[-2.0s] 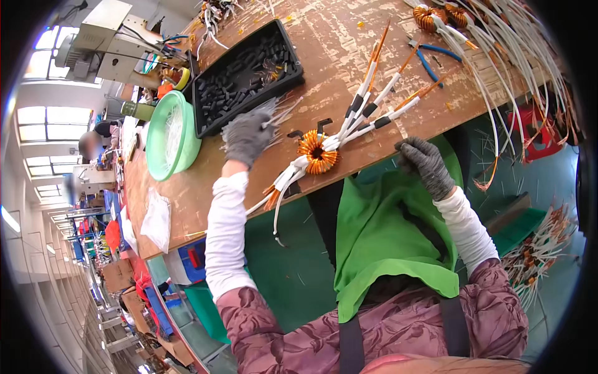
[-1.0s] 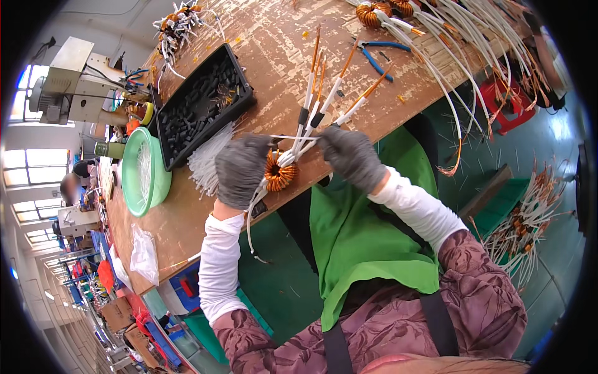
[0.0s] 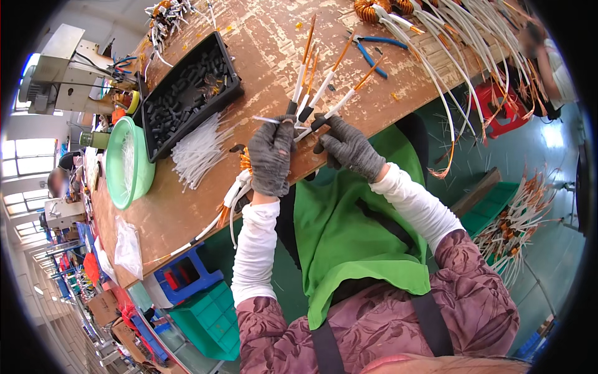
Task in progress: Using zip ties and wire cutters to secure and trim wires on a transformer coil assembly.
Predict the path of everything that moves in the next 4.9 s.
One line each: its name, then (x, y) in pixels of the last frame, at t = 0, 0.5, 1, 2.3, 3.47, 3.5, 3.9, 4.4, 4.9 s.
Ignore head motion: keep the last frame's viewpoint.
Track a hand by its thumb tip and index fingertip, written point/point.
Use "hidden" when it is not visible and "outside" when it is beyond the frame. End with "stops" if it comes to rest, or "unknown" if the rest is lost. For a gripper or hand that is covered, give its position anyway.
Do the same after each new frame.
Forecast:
copper coil assembly with white leads: (252, 159) (254, 159) (256, 165) (260, 165) (260, 165) (260, 165) (260, 165) (260, 165) (273, 156)
white zip tie: (280, 123) (311, 149) (314, 147) (315, 157) stops
white zip tie: hidden hidden hidden hidden hidden hidden hidden (264, 135) (278, 118)
small bunch of white zip ties: hidden hidden hidden hidden (234, 180) (238, 179) (282, 171) (407, 80) (358, 99)
left hand: (291, 123)/(296, 122) (309, 151)/(312, 140) (312, 147)/(315, 138) (187, 188)/(178, 176) (253, 217)/(257, 208) (267, 216)/(272, 204) (277, 203)/(278, 195) (270, 136)/(267, 128) (285, 119)/(284, 113)
right hand: (327, 136)/(320, 125) (328, 143)/(320, 149) (329, 145)/(318, 150) (357, 161)/(360, 173) (281, 206)/(278, 187) (272, 206)/(270, 183) (310, 204)/(312, 199) (399, 110)/(386, 107) (340, 125)/(338, 116)

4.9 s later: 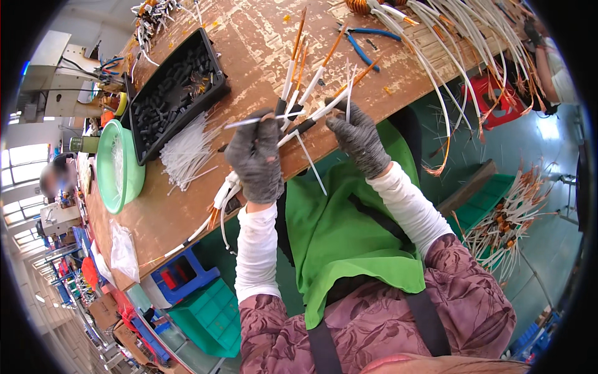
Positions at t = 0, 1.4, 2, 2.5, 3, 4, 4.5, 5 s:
copper coil assembly with white leads: (262, 157) (248, 164) (249, 164) (259, 164) (254, 163) (240, 165) (249, 163) (242, 166)
white zip tie: (264, 118) (310, 127) (323, 143) (323, 185) stops
small bunch of white zip ties: (349, 93) (341, 103) (331, 130) (317, 102) (316, 174) (309, 111) (325, 90) (310, 104)
white zip tie: hidden hidden hidden hidden hidden (298, 123) (255, 139) (271, 122)
left hand: (272, 118)/(271, 112) (306, 130)/(306, 121) (320, 153)/(328, 142) (280, 155)/(272, 134) (263, 166)/(244, 147) (294, 133)/(289, 119) (248, 143)/(243, 141) (270, 125)/(269, 117)
right hand: (331, 121)/(329, 112) (332, 128)/(324, 137) (327, 154)/(326, 149) (324, 116)/(325, 108) (330, 170)/(330, 161) (316, 144)/(305, 139) (327, 113)/(318, 120) (309, 130)/(303, 129)

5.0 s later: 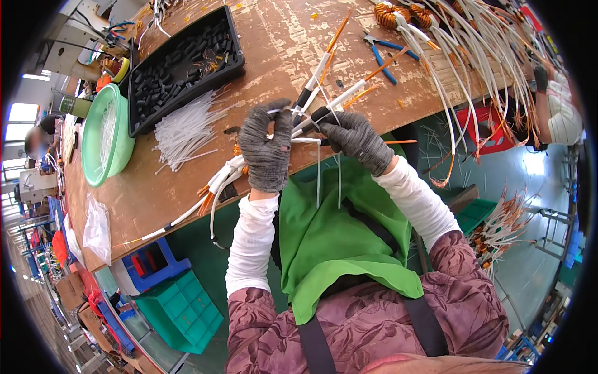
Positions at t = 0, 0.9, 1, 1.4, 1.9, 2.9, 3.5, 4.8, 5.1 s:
copper coil assembly with white leads: (249, 151) (250, 151) (249, 152) (249, 151) (251, 151) (254, 148) (252, 149) (259, 149) (262, 150)
small bunch of white zip ties: (328, 101) (332, 99) (329, 100) (332, 100) (322, 129) (306, 79) (308, 91) (346, 120) (351, 134)
white zip tie: (288, 111) (312, 133) (309, 130) (311, 130) (316, 138) (328, 159) stops
left hand: (287, 113)/(288, 105) (305, 133)/(304, 124) (297, 128)/(296, 118) (304, 129)/(303, 119) (316, 142)/(321, 129) (302, 85)/(301, 84) (308, 94)/(309, 93) (336, 137)/(345, 122) (334, 118)/(336, 102)
right hand: (323, 126)/(315, 125) (328, 127)/(322, 133) (325, 130)/(320, 135) (326, 130)/(320, 138) (320, 160)/(318, 155) (349, 104)/(334, 108) (340, 115)/(338, 120) (342, 148)/(336, 142) (341, 174)/(351, 173)

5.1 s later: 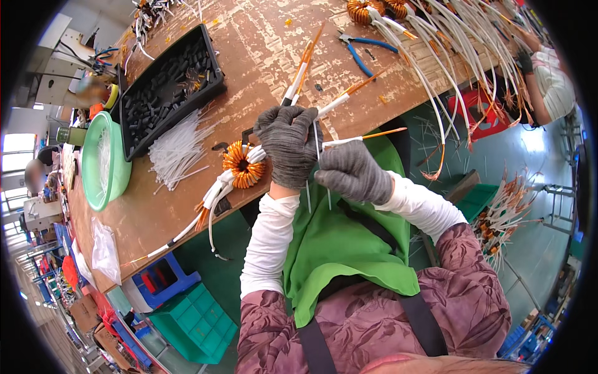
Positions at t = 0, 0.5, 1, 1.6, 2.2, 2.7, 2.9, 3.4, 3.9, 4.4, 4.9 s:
copper coil assembly with white leads: (244, 165) (237, 168) (240, 164) (240, 164) (240, 164) (258, 165) (253, 164) (238, 160) stops
small bunch of white zip ties: (317, 142) (304, 162) stops
white zip tie: hidden hidden hidden (142, 196) (197, 161) (215, 131) (246, 112) (271, 135) (271, 127) (288, 134) (280, 150)
left hand: (314, 123)/(314, 108) (311, 122)/(307, 114) (161, 187)/(159, 177) (137, 215)/(135, 211) (230, 172)/(227, 160) (227, 125)/(230, 123) (259, 107)/(260, 111) (270, 136)/(271, 122) (269, 125)/(266, 116) (291, 141)/(290, 129) (285, 131)/(281, 120)
right hand: (324, 179)/(334, 177) (330, 99)/(324, 97) (374, 102)/(365, 111) (352, 83)/(347, 88) (258, 187)/(254, 177) (307, 111)/(307, 111) (308, 112)/(300, 110) (296, 116)/(296, 128) (299, 119)/(294, 133) (299, 140)/(305, 140) (292, 175)/(288, 176)

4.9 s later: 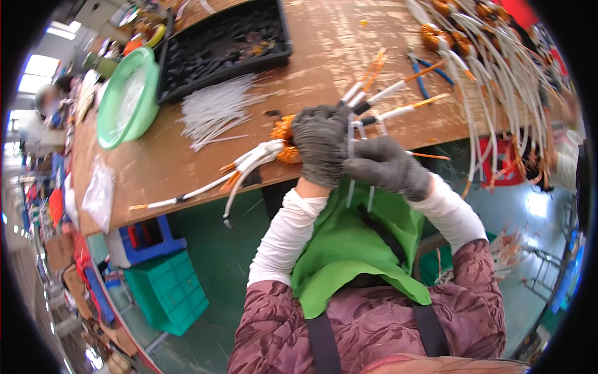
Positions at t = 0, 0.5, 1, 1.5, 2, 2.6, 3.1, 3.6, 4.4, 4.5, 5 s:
copper coil assembly with white leads: (290, 139) (297, 140) (297, 140) (297, 140) (291, 136) (286, 139) (291, 139) (292, 139) (290, 138) (287, 137) (285, 126)
blue-handled wire cutters: (425, 72) (425, 72) (425, 72) (425, 72) (425, 72) (425, 72) (425, 72) (425, 72) (433, 73) (460, 86) (425, 112)
white zip tie: (351, 138) (374, 149) (374, 149) (374, 149) (374, 149) (374, 149) (374, 149) hidden hidden hidden hidden
white zip tie: hidden hidden (229, 104) (308, 123) (329, 73) (365, 103) (369, 111) (368, 126) hidden hidden hidden
bunch of white zip tie tails: hidden hidden hidden hidden hidden hidden hidden hidden (384, 170) (377, 163) (351, 71)
left hand: (344, 122)/(344, 110) (221, 143)/(223, 133) (228, 101)/(234, 96) (314, 122)/(315, 113) (333, 70)/(337, 72) (354, 99)/(353, 90) (365, 112)/(368, 103) (363, 114)/(372, 100) (382, 150)/(395, 115) (382, 140)/(388, 125) (372, 81)/(372, 96)
right hand: (352, 166)/(344, 166) (393, 127)/(388, 144) (335, 121)/(320, 129) (354, 150)/(353, 143) (382, 97)/(373, 106) (384, 109)/(374, 117) (386, 117)/(376, 121) (363, 161)/(360, 151) (435, 87)/(446, 74) (469, 79)/(458, 80) (454, 121)/(447, 88)

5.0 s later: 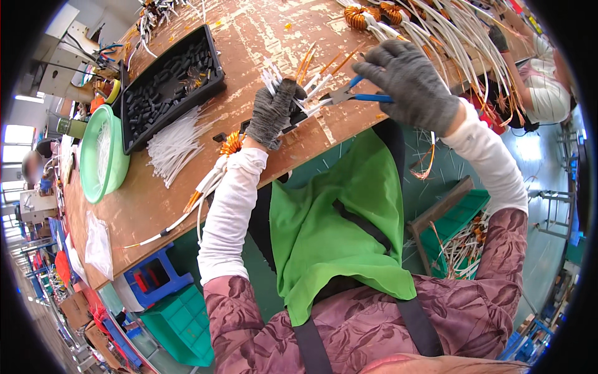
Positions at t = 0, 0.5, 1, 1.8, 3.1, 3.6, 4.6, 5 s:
copper coil assembly with white leads: (235, 148) (236, 147) (237, 146) (238, 147) (238, 150) (239, 149) (240, 148) (245, 157)
blue-handled wire cutters: (353, 93) (331, 107) (306, 115) (322, 89) (300, 93) (297, 95) (317, 75) (394, 64)
bunch of white zip tie tails: (274, 79) (276, 79) (264, 76) (265, 88) (261, 93) (261, 91) (244, 99) hidden
left hand: (294, 82)/(302, 95) (295, 78)/(304, 92) (283, 71)/(297, 88) (273, 74)/(294, 89) (239, 78)/(268, 74) (239, 77)/(267, 73) (246, 97)/(245, 89) (83, 161)/(68, 163)
right hand: (387, 91)/(365, 61) (357, 106)/(343, 87) (338, 106)/(317, 87) (352, 86)/(333, 63) (330, 83)/(307, 64) (322, 84)/(311, 74) (348, 68)/(337, 60) (404, 73)/(408, 63)

